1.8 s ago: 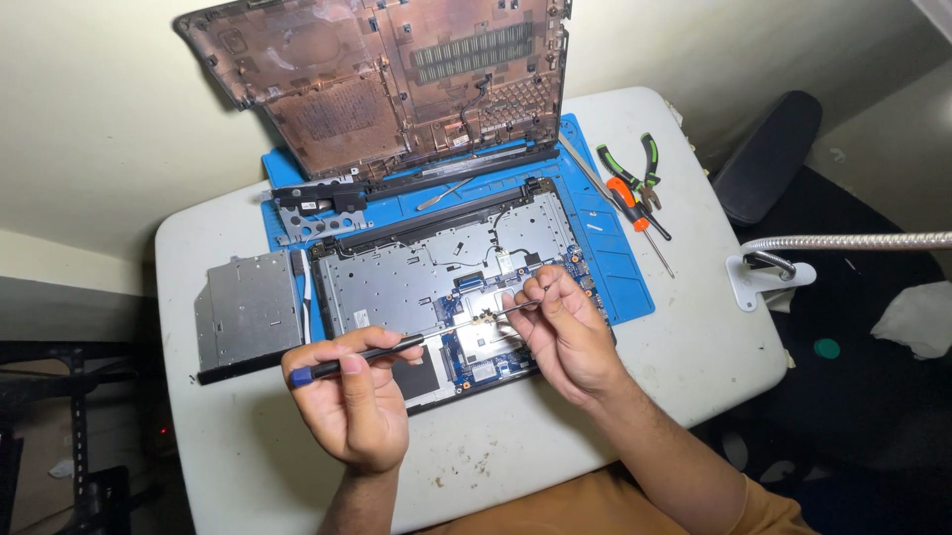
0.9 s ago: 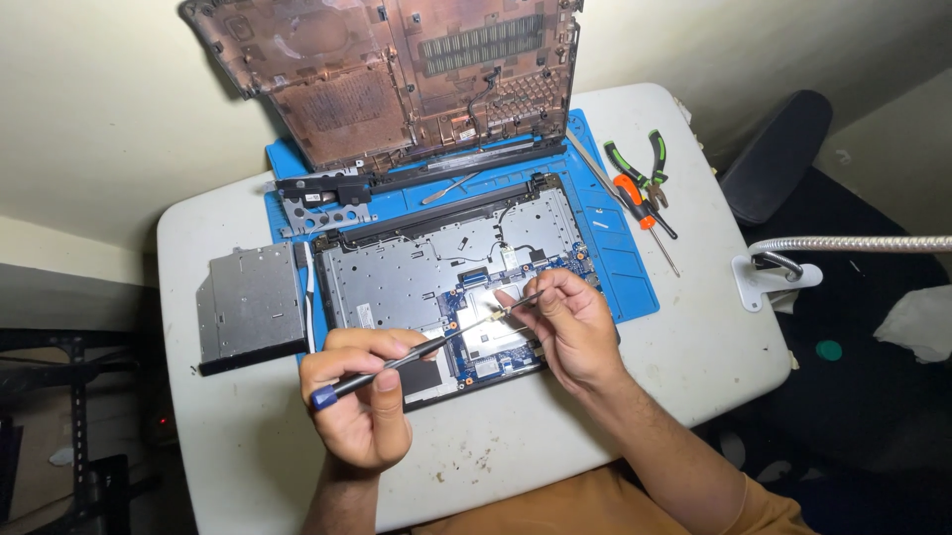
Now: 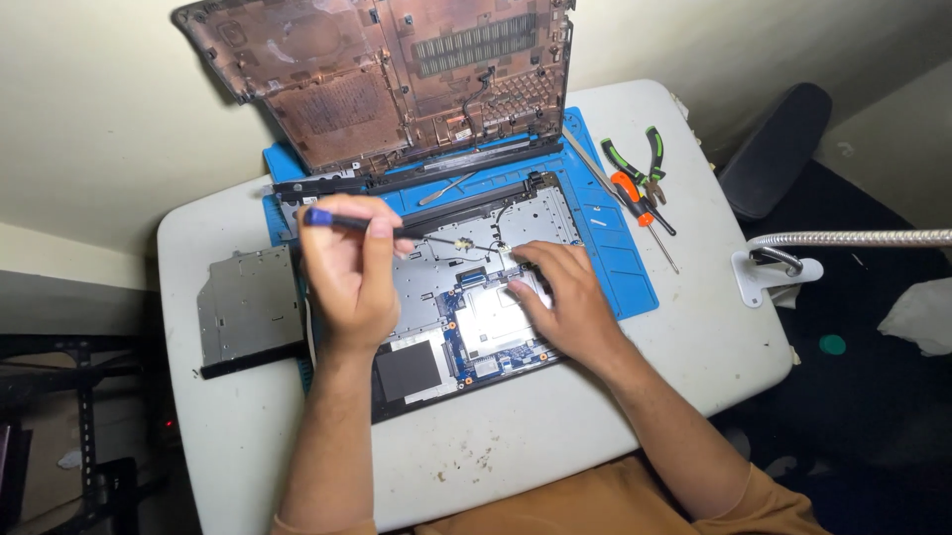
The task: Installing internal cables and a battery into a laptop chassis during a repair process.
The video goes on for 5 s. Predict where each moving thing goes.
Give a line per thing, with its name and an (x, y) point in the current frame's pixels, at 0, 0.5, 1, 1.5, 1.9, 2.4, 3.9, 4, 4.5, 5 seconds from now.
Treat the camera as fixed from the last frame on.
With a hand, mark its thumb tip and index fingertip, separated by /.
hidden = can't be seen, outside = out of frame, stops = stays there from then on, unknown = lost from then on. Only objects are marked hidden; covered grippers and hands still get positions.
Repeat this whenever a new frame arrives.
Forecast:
black screwdriver with blue cap: (405, 235) (447, 196) (457, 197) (457, 201) (458, 202) (475, 194) hidden hidden hidden hidden
left hand: (379, 216)/(367, 215) (428, 166)/(430, 168) (448, 172)/(448, 174) (450, 174)/(449, 179) (455, 178)/(452, 183) (490, 190)/(482, 188) (520, 189)/(506, 199) (524, 191)/(514, 201) (512, 184)/(503, 199) (504, 192)/(499, 200)

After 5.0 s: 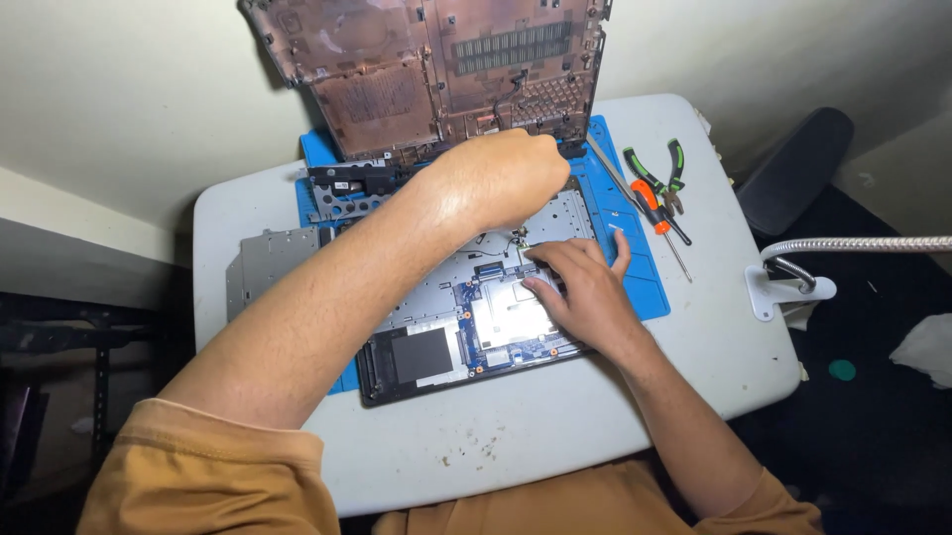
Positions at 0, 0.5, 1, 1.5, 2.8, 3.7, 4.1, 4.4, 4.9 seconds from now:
left hand: (531, 188)/(525, 195) (524, 187)/(520, 191) (526, 183)/(524, 188) (522, 187)/(520, 196) (546, 176)/(537, 187) (529, 191)/(525, 193) (553, 181)/(545, 195) (528, 185)/(523, 192) (535, 191)/(525, 198)

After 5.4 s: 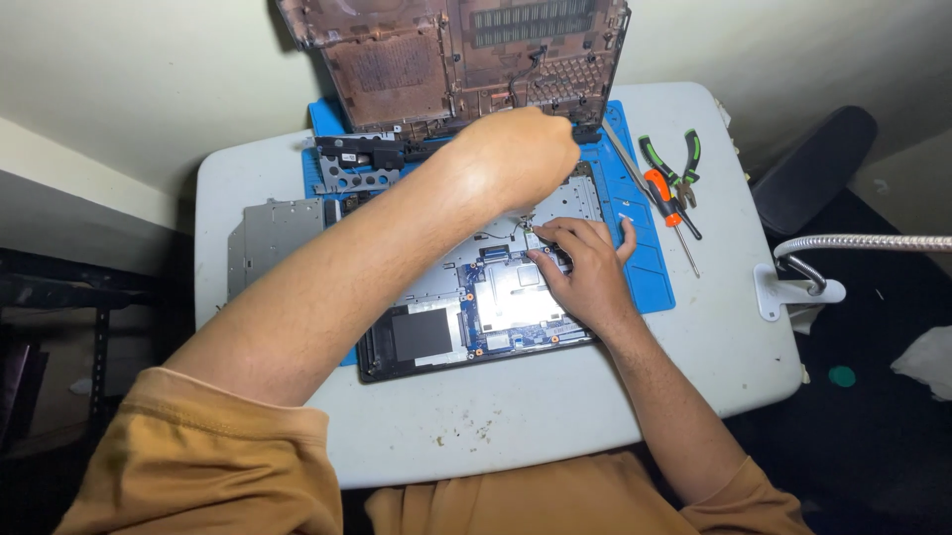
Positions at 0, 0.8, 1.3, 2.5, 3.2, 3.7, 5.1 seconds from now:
black screwdriver with blue cap: hidden (394, 256) (439, 207) (474, 203) (470, 203) (425, 207) (457, 395)
left hand: (543, 168)/(539, 174) (408, 275)/(388, 268) (446, 235)/(430, 218) (478, 231)/(462, 210) (473, 231)/(463, 212) (441, 222)/(427, 218) (440, 400)/(450, 388)
right hand: (536, 254)/(536, 235) (498, 235)/(495, 222) (498, 229)/(493, 215) (514, 225)/(512, 217) (517, 222)/(516, 218) (508, 243)/(497, 232) (566, 217)/(557, 227)

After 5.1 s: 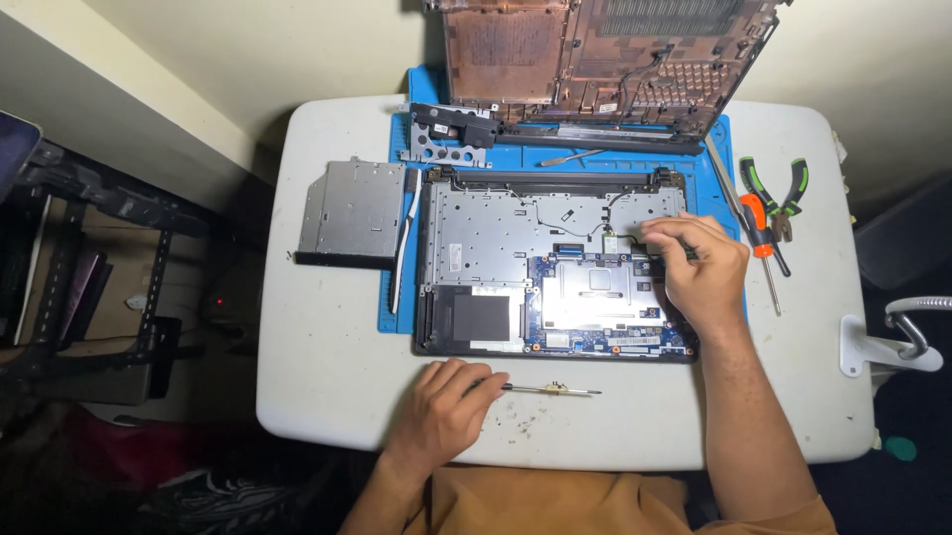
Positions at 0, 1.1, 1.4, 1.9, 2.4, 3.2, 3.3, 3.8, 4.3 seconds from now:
white toothbrush: (403, 239) (403, 239) (397, 244) (398, 247) (397, 279) stops
left hand: (491, 387)/(504, 378) (495, 379)/(486, 356) (405, 285)/(390, 273) (397, 280)/(388, 262) (396, 315)/(388, 295) (424, 295)/(373, 339) (401, 297)/(376, 342) (398, 287)/(385, 274) (443, 297)/(417, 331)
right hand: (658, 228)/(645, 236) (692, 217)/(713, 215) (770, 207)/(723, 232) (724, 238)/(712, 219) (743, 209)/(711, 222) (723, 220)/(732, 203) (722, 220)/(734, 202) (726, 219)/(709, 228) (729, 242)/(726, 218)

